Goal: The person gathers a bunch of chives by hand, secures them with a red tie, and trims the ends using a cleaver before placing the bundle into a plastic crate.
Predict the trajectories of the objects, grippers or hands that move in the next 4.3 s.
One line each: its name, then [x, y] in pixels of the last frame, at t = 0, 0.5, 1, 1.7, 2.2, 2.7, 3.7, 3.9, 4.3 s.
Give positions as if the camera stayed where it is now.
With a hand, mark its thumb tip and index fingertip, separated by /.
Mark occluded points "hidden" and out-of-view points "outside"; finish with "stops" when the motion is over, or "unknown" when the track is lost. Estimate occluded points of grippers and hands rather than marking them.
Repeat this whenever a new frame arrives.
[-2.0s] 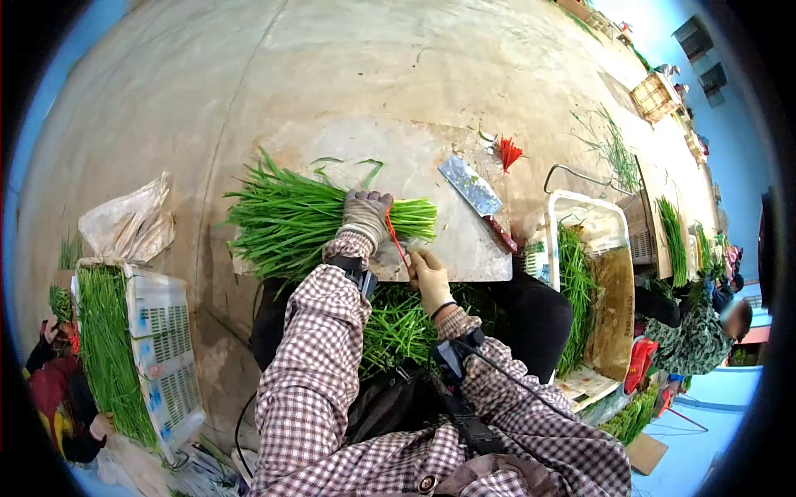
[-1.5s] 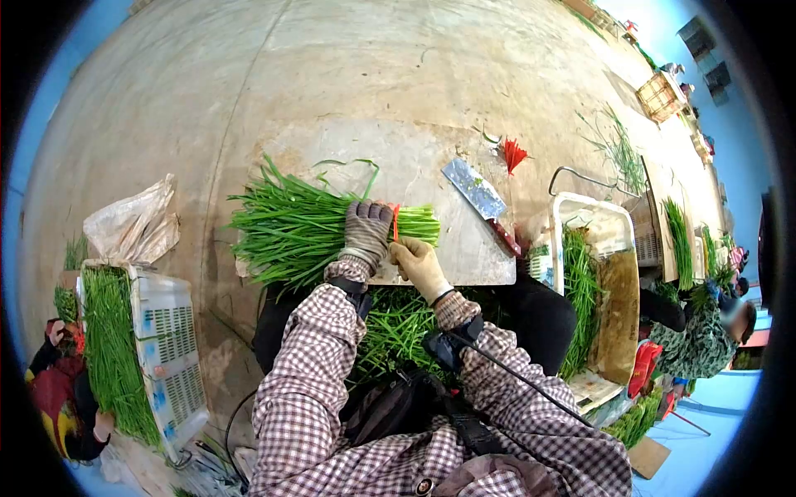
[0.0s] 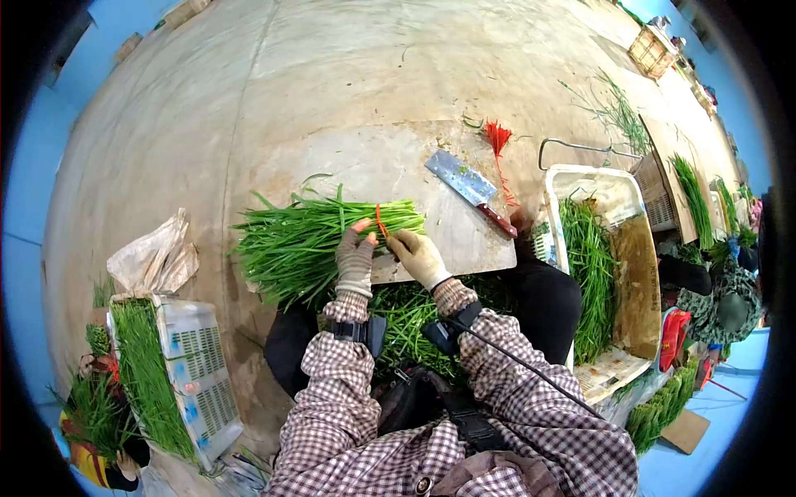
red tie: [379, 222] [378, 235] [381, 238] [396, 245] [389, 245] [390, 245] [388, 235] [392, 241] [396, 254]
left hand: [371, 227]/[374, 225] [375, 241]/[383, 247] [383, 242]/[390, 244] [408, 257]/[389, 224] [386, 245]/[378, 219] [387, 243]/[386, 222] [386, 237]/[390, 218] [391, 243]/[400, 226] [393, 244]/[401, 225]
right hand: [390, 239]/[391, 239] [392, 293]/[384, 284] [399, 253]/[392, 272] [402, 269]/[399, 276] [398, 217]/[402, 217] [387, 255]/[386, 255] [401, 239]/[393, 248] [401, 244]/[392, 254] [398, 268]/[391, 274]

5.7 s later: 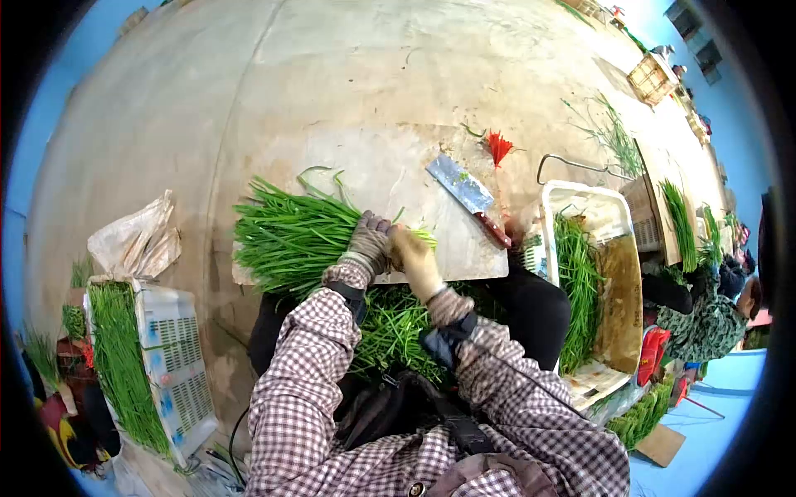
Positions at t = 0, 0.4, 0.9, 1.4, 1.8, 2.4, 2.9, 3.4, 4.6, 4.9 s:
bunch of green chives: [321, 237] [325, 238] [326, 240] [332, 246] [332, 241] [341, 244] [336, 227] [340, 242] [342, 243] [345, 250]
red tie: hidden [393, 240] [395, 239] [399, 250] [398, 245] [401, 252] [389, 214] hidden hidden hidden
cleaver with red-brown handle: [468, 194] [468, 194] [468, 194] [468, 194] [468, 194] [468, 194] [467, 190] [454, 245] [455, 237] [449, 251]
left hand: [391, 249]/[394, 222] [393, 235]/[392, 219] [392, 238]/[392, 215] [393, 255]/[402, 261] [391, 240]/[399, 245] [393, 239]/[376, 221] [397, 249]/[399, 210] [407, 265]/[400, 222] [414, 254]/[405, 215] [417, 267]/[409, 226]
right hand: [392, 235]/[389, 244] [373, 255]/[375, 266] [375, 265]/[375, 271] [420, 275]/[414, 287] [411, 292]/[404, 296] [470, 320]/[475, 313] [478, 216]/[485, 199] [464, 293]/[470, 273] [462, 287]/[470, 267] [454, 290]/[462, 275]

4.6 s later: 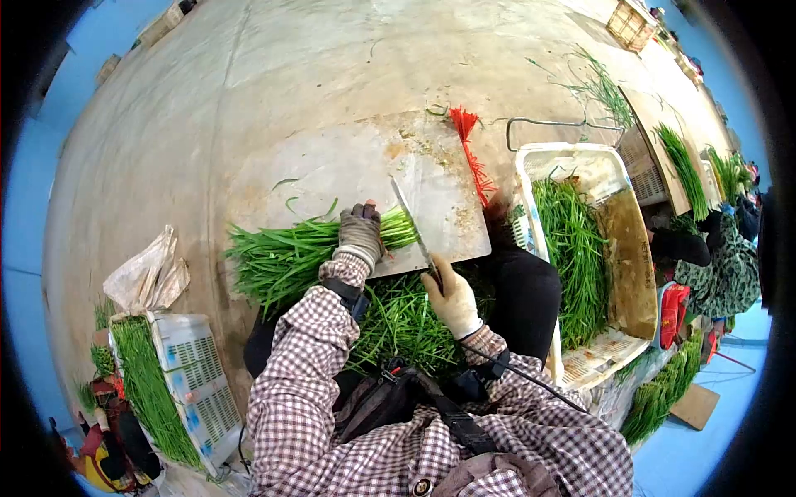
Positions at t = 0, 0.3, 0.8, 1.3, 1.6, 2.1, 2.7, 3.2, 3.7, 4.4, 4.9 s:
bunch of green chives: [313, 248] [319, 254] [325, 256] [317, 253] [315, 252] [306, 247] [312, 250] [218, 260] [245, 300] [306, 304] [324, 312]
red tie: hidden hidden hidden [372, 242] [373, 244] [362, 238] [365, 246] [186, 256] [163, 291] [267, 218] [283, 220]
cleaver with red-brown handle: [413, 225] [412, 239] [402, 222] [429, 227] [402, 229] [412, 191] [393, 217] [401, 265] [425, 214] [427, 236] [427, 236]
left hand: [385, 247]/[370, 211] [391, 259]/[377, 220] [380, 239]/[381, 221] [376, 243]/[360, 211] [380, 249]/[361, 211] [374, 258]/[363, 220] [378, 262]/[362, 226] [172, 272]/[161, 241] [155, 317]/[154, 249] [220, 270]/[213, 192] [268, 304]/[309, 253]
right hand: [426, 274]/[433, 252] [422, 278]/[429, 261] [409, 250]/[418, 248] [439, 259]/[445, 260] [410, 259]/[419, 260] [434, 220]/[441, 217] [413, 235]/[420, 235] [436, 275]/[429, 264] [454, 237]/[443, 219] [335, 347]/[332, 255] [379, 348]/[356, 285]

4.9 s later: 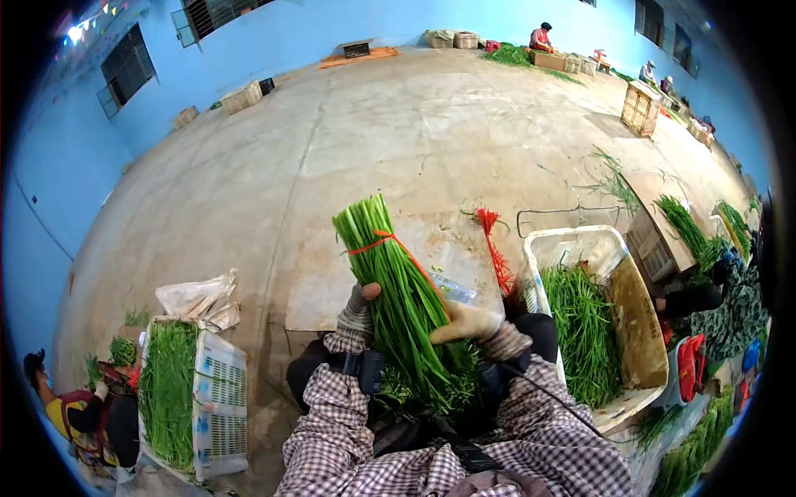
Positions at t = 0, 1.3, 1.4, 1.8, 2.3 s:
bunch of green chives: [400, 298] [372, 287] [373, 286] [365, 295] [367, 292]
red tie: [389, 237] [421, 274] [422, 276] [423, 283] [424, 287]
left hand: [372, 279]/[397, 264] [418, 300]/[424, 305] [419, 289]/[430, 295] [422, 287]/[431, 291] [419, 288]/[428, 296]
right hand: [432, 323]/[420, 290] [430, 284]/[424, 287] [430, 287]/[425, 292] [431, 286]/[426, 287] [432, 315]/[429, 319]

